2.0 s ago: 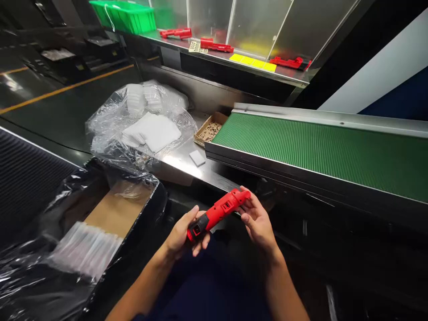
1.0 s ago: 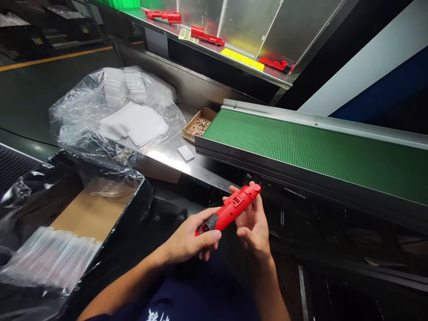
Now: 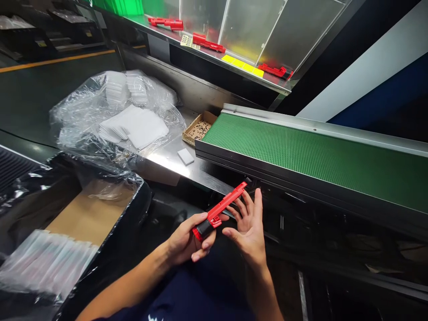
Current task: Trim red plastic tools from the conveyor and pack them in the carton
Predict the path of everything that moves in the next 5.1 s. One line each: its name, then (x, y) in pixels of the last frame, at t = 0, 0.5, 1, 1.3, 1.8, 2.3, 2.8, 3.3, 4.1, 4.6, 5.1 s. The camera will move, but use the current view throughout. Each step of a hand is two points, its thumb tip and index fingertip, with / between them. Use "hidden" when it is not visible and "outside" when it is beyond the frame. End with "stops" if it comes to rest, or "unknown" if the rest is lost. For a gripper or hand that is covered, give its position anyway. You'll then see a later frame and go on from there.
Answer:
red and black plastic tool housing: (220, 210) (187, 192) (168, 166) (166, 151) (141, 145) (126, 154) (120, 156) (124, 157) (123, 159) (115, 149) (131, 153)
small white rectangular pad: (186, 157) (186, 157) (186, 157) (184, 160) (172, 155) (146, 154) (139, 150) (158, 144) (137, 155) (177, 153) (178, 153)
left hand: (208, 212)/(230, 220) (178, 200)/(198, 198) (161, 167)/(179, 169) (160, 151)/(175, 155) (133, 141)/(151, 150) (116, 147)/(131, 162) (109, 149)/(129, 160) (110, 150)/(134, 160) (113, 150)/(134, 161) (101, 146)/(116, 151) (115, 155)/(117, 149)
right hand: (225, 228)/(257, 188) (207, 201)/(207, 196) (186, 168)/(187, 160) (179, 164)/(180, 155) (170, 158)/(168, 151) (145, 159)/(131, 148) (136, 157)/(114, 141) (152, 151)/(137, 135) (134, 159)/(112, 142) (168, 150)/(176, 147) (159, 156)/(162, 149)

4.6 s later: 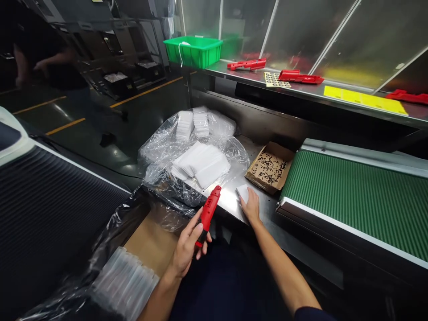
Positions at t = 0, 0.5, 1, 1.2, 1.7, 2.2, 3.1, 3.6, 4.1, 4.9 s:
red and black plastic tool housing: (208, 215) (221, 217) (222, 241) (217, 236) (220, 232) (216, 232) (227, 219) (286, 201) (256, 189) (265, 199)
left hand: (205, 223)/(202, 210) (212, 227)/(210, 213) (223, 224)/(220, 207) (227, 227)/(227, 216) (230, 240)/(229, 217) (223, 239)/(224, 219) (233, 221)/(228, 207) unknown
right hand: (240, 196)/(246, 188) (252, 225)/(246, 205) (218, 249)/(213, 233) (227, 240)/(227, 233) (227, 235)/(229, 234) (227, 230)/(223, 231) (235, 217)/(240, 216) (276, 212)/(287, 207) (275, 167)/(276, 166) (286, 191)/(278, 185)

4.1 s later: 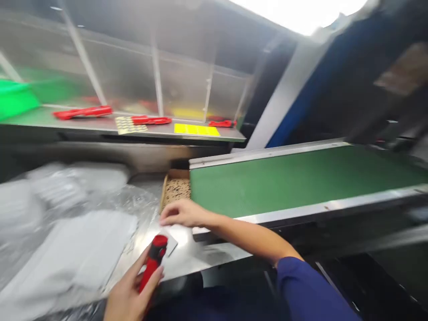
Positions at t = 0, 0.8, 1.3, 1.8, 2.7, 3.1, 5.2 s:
red and black plastic tool housing: (151, 267) (145, 298) (154, 303) (150, 298) (154, 302) (156, 301) hidden
left hand: (162, 269)/(155, 253) (160, 282)/(155, 251) (170, 288)/(162, 255) (162, 282)/(153, 257) (168, 286)/(161, 258) (169, 287)/(160, 260) (64, 299)/(63, 305)
right hand: (160, 224)/(161, 224) (156, 276)/(154, 265) (168, 269)/(165, 277) (169, 259)/(158, 243) (167, 270)/(164, 275) (167, 266)/(166, 267) unknown

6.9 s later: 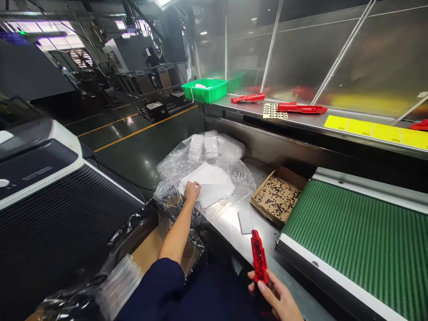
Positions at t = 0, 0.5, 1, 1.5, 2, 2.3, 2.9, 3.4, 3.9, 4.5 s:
red and black plastic tool housing: (260, 265) (264, 252) (264, 237) (246, 236) (226, 235) (223, 236) (234, 232) (239, 235) (239, 234) (251, 252)
white foam sleeve: (213, 193) (213, 185) (213, 232) (192, 239) (180, 251) (187, 252) (208, 240) (226, 237) (227, 228) (229, 210)
left hand: (201, 185)/(199, 185) (217, 182)/(209, 185) (197, 217)/(191, 217) (180, 220)/(176, 223) (170, 226)/(169, 230) (172, 224)/(171, 228) (208, 246)/(204, 239) (222, 251)/(226, 250) (218, 247)/(224, 244) (226, 220)/(229, 218)
right hand: (258, 280)/(250, 275) (250, 259)/(249, 255) (247, 241)/(251, 238) (232, 242)/(232, 239) (215, 245)/(212, 232) (212, 248)/(216, 241) (218, 243)/(225, 242) (223, 246)/(229, 243) (225, 244)/(228, 243) (243, 252)/(241, 252)

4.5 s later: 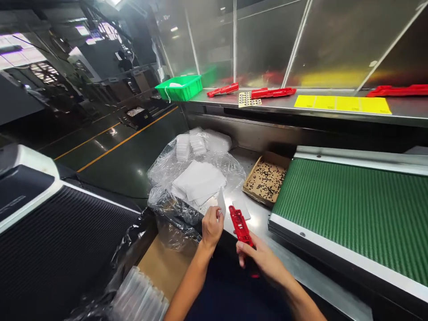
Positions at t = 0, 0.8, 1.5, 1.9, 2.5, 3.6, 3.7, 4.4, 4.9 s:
red and black plastic tool housing: (244, 238) (245, 241) (246, 249) (238, 252) (198, 258) hidden hidden hidden hidden
white foam sleeve: (221, 203) (232, 200) (236, 215) (232, 231) (196, 266) (158, 303) (158, 303) outside outside
left hand: (219, 213)/(222, 211) (224, 214)/(229, 213) (238, 235)/(243, 236) (230, 253)/(231, 258) (191, 254)/(189, 260) (157, 309)/(160, 311) (154, 310)/(157, 313) (188, 305)/(187, 307) (186, 314)/(183, 315)
right hand: (236, 240)/(236, 241) (242, 232)/(240, 244) (239, 235)/(235, 232) (239, 247)/(231, 253) (203, 255)/(207, 285) (205, 312)/outside (206, 310)/(211, 319) (213, 310)/(220, 318) (212, 311)/(220, 317)

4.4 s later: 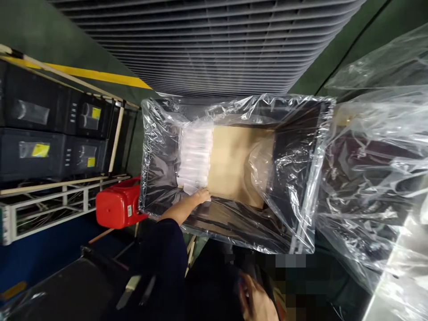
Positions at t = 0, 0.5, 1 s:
left hand: (215, 199)/(212, 196) (208, 194)/(206, 189) (205, 196)/(203, 193)

